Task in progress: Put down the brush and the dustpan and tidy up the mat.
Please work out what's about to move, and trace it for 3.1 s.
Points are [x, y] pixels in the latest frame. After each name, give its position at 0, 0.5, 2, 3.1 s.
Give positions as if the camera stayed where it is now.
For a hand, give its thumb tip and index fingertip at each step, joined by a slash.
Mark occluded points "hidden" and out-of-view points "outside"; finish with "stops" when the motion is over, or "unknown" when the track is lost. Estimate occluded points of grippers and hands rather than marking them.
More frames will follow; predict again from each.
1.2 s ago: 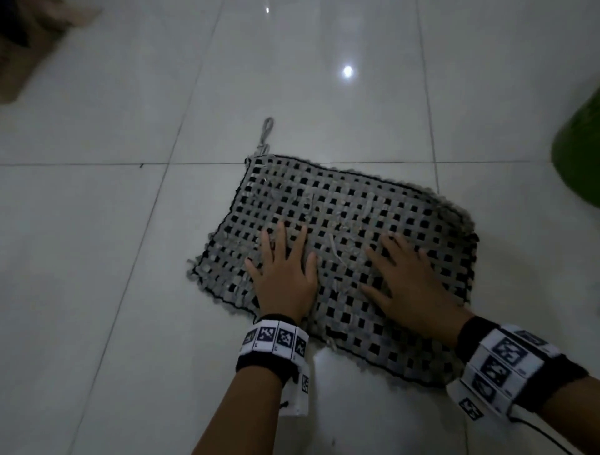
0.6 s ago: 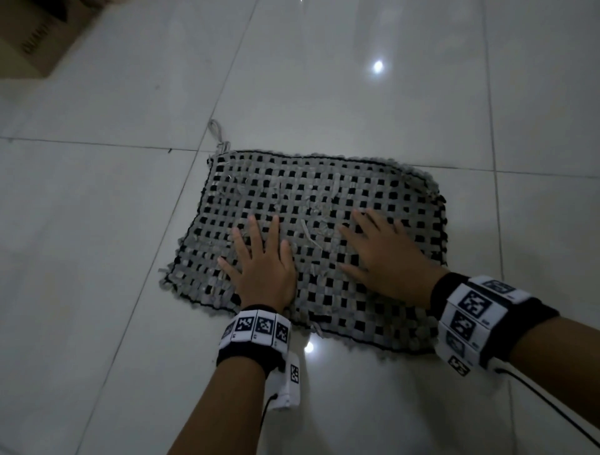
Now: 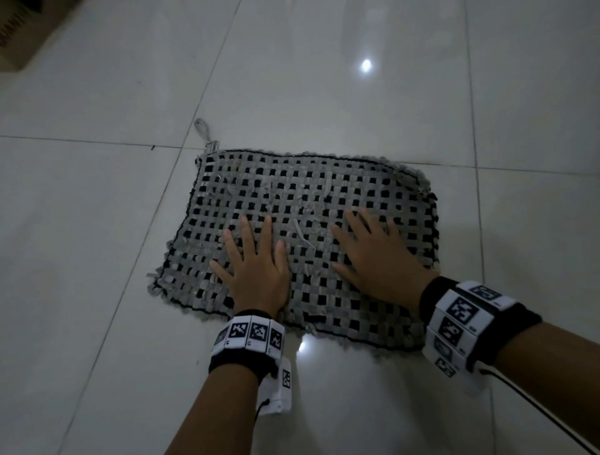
left hand: [277, 243]/[265, 217] [313, 243]/[300, 210] [327, 245]/[315, 210] [351, 303]/[354, 303]
right hand: [333, 262]/[335, 223] [345, 241]/[344, 211] [379, 244]/[377, 209] [407, 297]/[407, 293]

